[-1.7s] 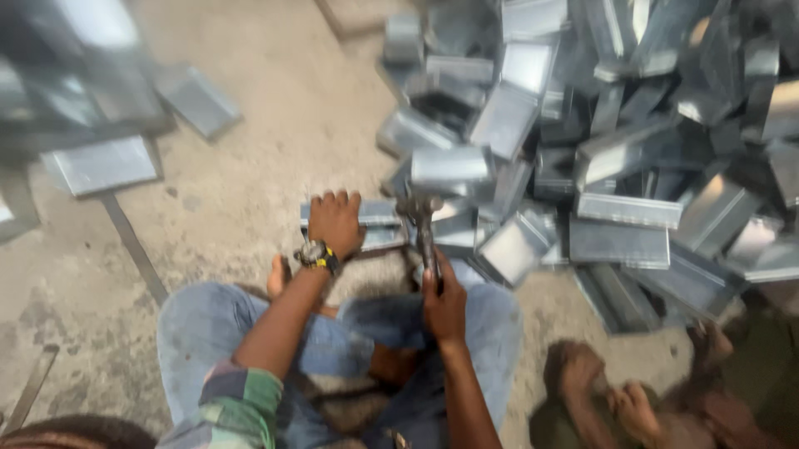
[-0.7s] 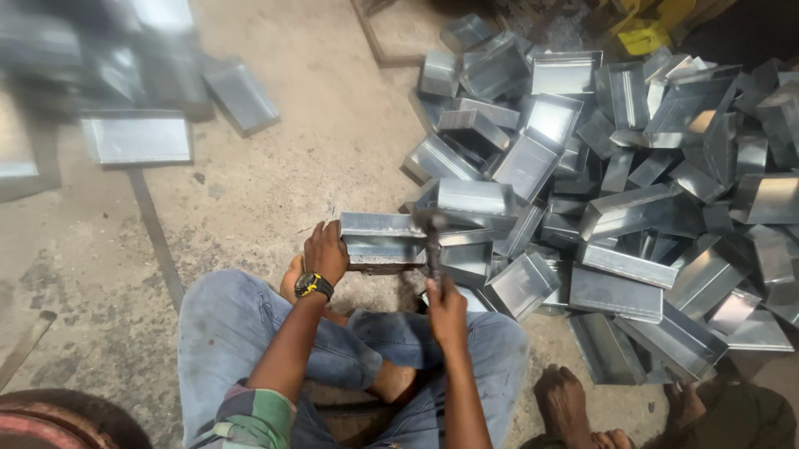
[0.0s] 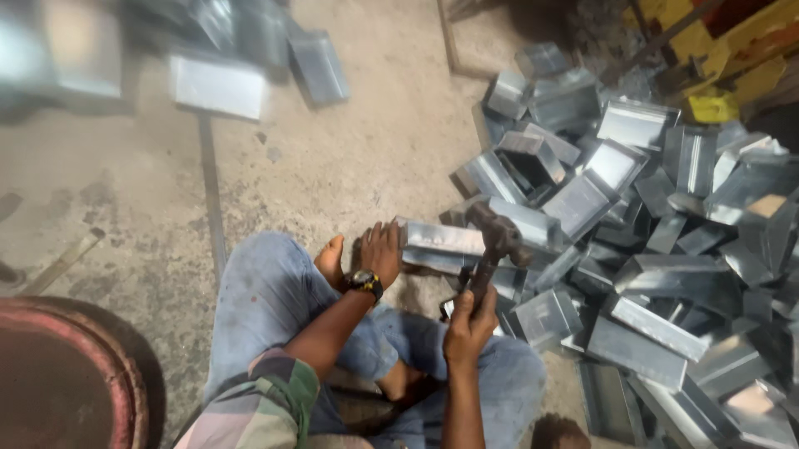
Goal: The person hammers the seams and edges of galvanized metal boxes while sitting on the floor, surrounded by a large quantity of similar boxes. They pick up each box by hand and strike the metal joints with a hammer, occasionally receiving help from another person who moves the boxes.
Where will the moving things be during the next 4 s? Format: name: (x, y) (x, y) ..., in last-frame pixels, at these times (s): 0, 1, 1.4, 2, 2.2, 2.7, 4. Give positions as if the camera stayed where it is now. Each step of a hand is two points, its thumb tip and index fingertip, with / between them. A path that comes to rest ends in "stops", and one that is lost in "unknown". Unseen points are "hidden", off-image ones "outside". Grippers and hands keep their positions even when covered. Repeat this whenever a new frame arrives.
ball-peen hammer: (488, 262) (441, 241) (523, 230) (468, 244) (501, 240) (446, 247) (512, 271)
galvanized metal box: (442, 247) (455, 251) (451, 250) (431, 258) (429, 257) (426, 249) (454, 244)
left hand: (398, 247)/(393, 221) (401, 247)/(404, 227) (399, 244)/(400, 226) (393, 248)/(392, 257) (388, 252)/(388, 259) (393, 256)/(390, 260) (402, 243)/(401, 230)
right hand: (465, 291)/(468, 284) (451, 285)/(460, 266) (486, 273)/(518, 247) (463, 288)/(488, 262) (468, 289)/(497, 264) (442, 295)/(457, 270) (482, 317)/(514, 295)

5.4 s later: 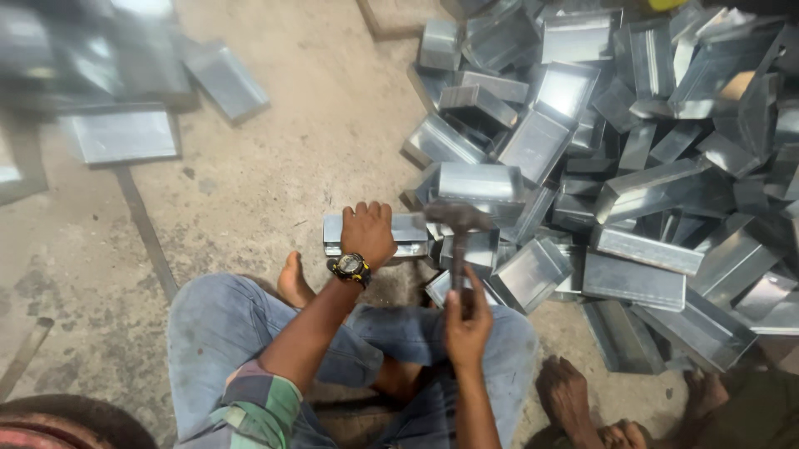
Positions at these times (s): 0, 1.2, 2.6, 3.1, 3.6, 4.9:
ball-peen hammer: (458, 247) (446, 225) (604, 294) (438, 243) (444, 243) (451, 250)
galvanized metal box: (376, 233) (386, 221) (369, 227) (367, 229) (383, 219) (343, 223)
left hand: (385, 233)/(382, 215) (375, 213)/(379, 202) (385, 222)/(386, 216) (387, 217)/(386, 205) (337, 223)/(330, 218) (346, 262)/(348, 199)
right hand: (446, 286)/(464, 259) (447, 271)/(464, 238) (526, 314)/(559, 280) (439, 276)/(452, 262) (427, 276)/(436, 258) (448, 292)/(454, 275)

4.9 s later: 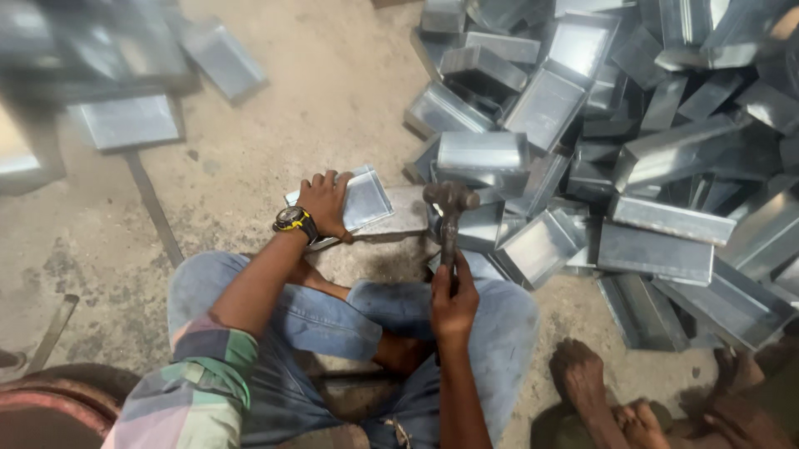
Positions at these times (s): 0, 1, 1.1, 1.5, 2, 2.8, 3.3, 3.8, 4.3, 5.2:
ball-peen hammer: (448, 227) (528, 202) (543, 205) (398, 204) (431, 202) (441, 189) (431, 199) (417, 219) (558, 227) (434, 219)
galvanized metal box: (343, 203) (387, 249) (385, 247) (380, 241) (391, 241) (395, 241) (393, 231) (394, 238) (387, 191) (387, 188)
left hand: (348, 243)/(348, 178) (375, 247)/(357, 236) (375, 246)/(361, 237) (366, 240)/(342, 235) (376, 239)/(355, 234) (383, 239)/(370, 233) (380, 234)/(363, 225) (387, 238)/(366, 227) (395, 220)/(350, 181) (394, 217)/(350, 183)
right hand: (445, 270)/(453, 254) (485, 259)/(515, 231) (492, 266)/(529, 237) (408, 239)/(422, 217) (418, 235)/(420, 234) (425, 230)/(423, 229) (421, 239)/(414, 241) (423, 246)/(420, 254) (507, 276)/(501, 250) (428, 258)/(435, 261)

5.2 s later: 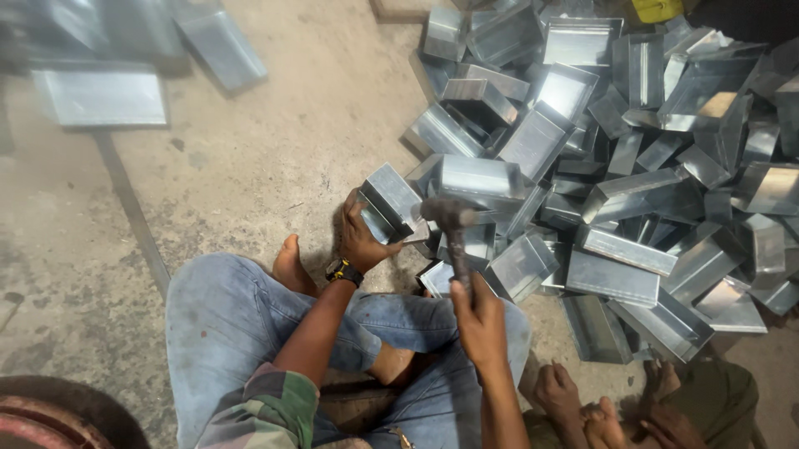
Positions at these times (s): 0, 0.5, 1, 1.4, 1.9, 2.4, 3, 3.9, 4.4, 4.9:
ball-peen hammer: (456, 246) (481, 262) (457, 246) (453, 242) (442, 263) (414, 267) (414, 280) (416, 277) (419, 273) (516, 241)
galvanized metal box: (391, 206) (392, 200) (390, 200) (388, 199) (398, 223) (217, 73) outside outside outside hidden
galvanized metal box: (481, 182) (481, 182) (481, 182) (481, 182) (481, 182) (481, 182) (481, 182) (479, 182) (383, 206) (380, 196)
left hand: (400, 236)/(364, 199) (400, 235)/(362, 196) (399, 234)/(362, 193) (398, 234)/(361, 197) (401, 253)/(349, 201) (191, 73)/(208, 97) (268, 143)/(247, 138) (439, 200)/(448, 201) (363, 240)/(361, 230) (390, 195)/(368, 159)
right hand: (450, 283)/(452, 286) (457, 291)/(451, 288) (447, 279)/(441, 279) (446, 275)/(444, 283) (433, 281)/(427, 289) (402, 281)/(412, 286) (404, 294)/(423, 289) (405, 299)/(428, 292) (417, 290)/(417, 295) (483, 275)/(476, 263)

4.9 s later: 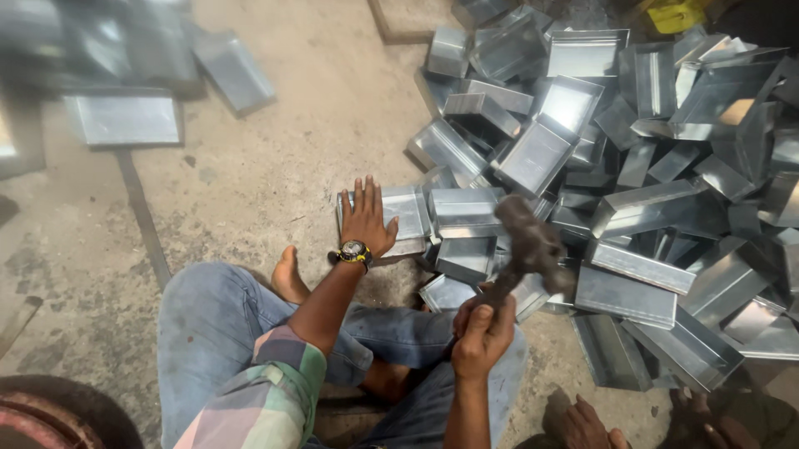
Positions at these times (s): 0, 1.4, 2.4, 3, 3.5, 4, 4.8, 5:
ball-peen hammer: (516, 272) (436, 231) (501, 255) (488, 248) (460, 256) (501, 275) (458, 270) (489, 290)
galvanized metal box: (385, 222) (380, 233) (378, 222) (381, 245) (380, 249) (377, 243) stops
left hand: (395, 220)/(374, 185) (383, 251)/(373, 203) (404, 226)/(381, 184) (401, 260)/(385, 212) (371, 228)/(375, 216) (384, 247)/(384, 228) (370, 241)/(373, 216) (336, 233)/(317, 206)
right hand: (482, 306)/(475, 293) (435, 255)/(432, 258) (485, 300)/(478, 277) (470, 290)/(463, 272) (456, 286)/(448, 290) (483, 313)/(474, 290) (456, 304)/(444, 296) (476, 322)/(459, 302)

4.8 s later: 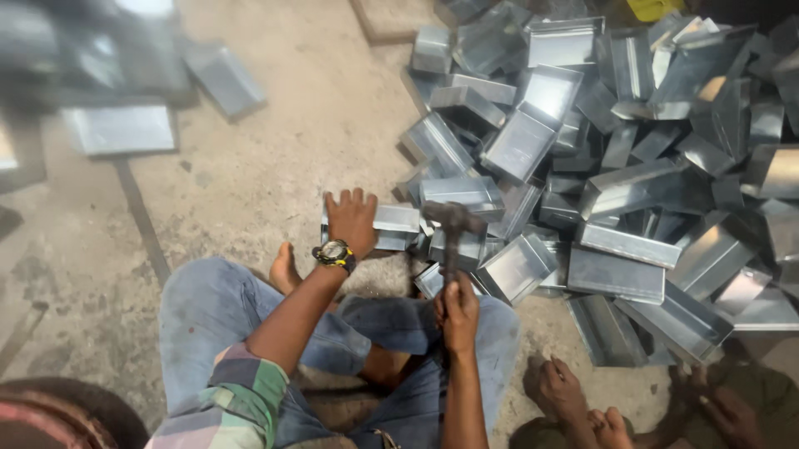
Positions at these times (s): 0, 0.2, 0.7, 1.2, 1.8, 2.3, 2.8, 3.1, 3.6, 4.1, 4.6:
ball-peen hammer: (451, 247) (480, 261) (389, 232) (410, 217) (368, 229) (385, 225) (444, 246) (456, 242) (452, 245) (425, 214) (382, 224)
galvanized metal box: (372, 226) (377, 224) (399, 217) (400, 217) (400, 211) (400, 210) (374, 205) (368, 231) (372, 230) (404, 213) (401, 212)
left hand: (366, 227)/(366, 202) (333, 222)/(313, 197) (354, 238)/(342, 219) (352, 235)/(342, 217) (353, 234)/(340, 210) (355, 236)/(340, 213) (355, 210)/(338, 190) (409, 243)/(391, 213) (381, 234)/(380, 215) (374, 233)/(358, 211) (373, 231)/(359, 211)
right hand: (451, 279)/(440, 273) (468, 292)/(453, 276) (396, 265)/(394, 266) (385, 240)/(391, 233) (378, 263)/(386, 230) (389, 269)/(397, 236) (433, 281)/(454, 257) (444, 279)/(463, 257) (443, 284)/(462, 258) (416, 264)/(436, 222) (393, 268)/(405, 233)

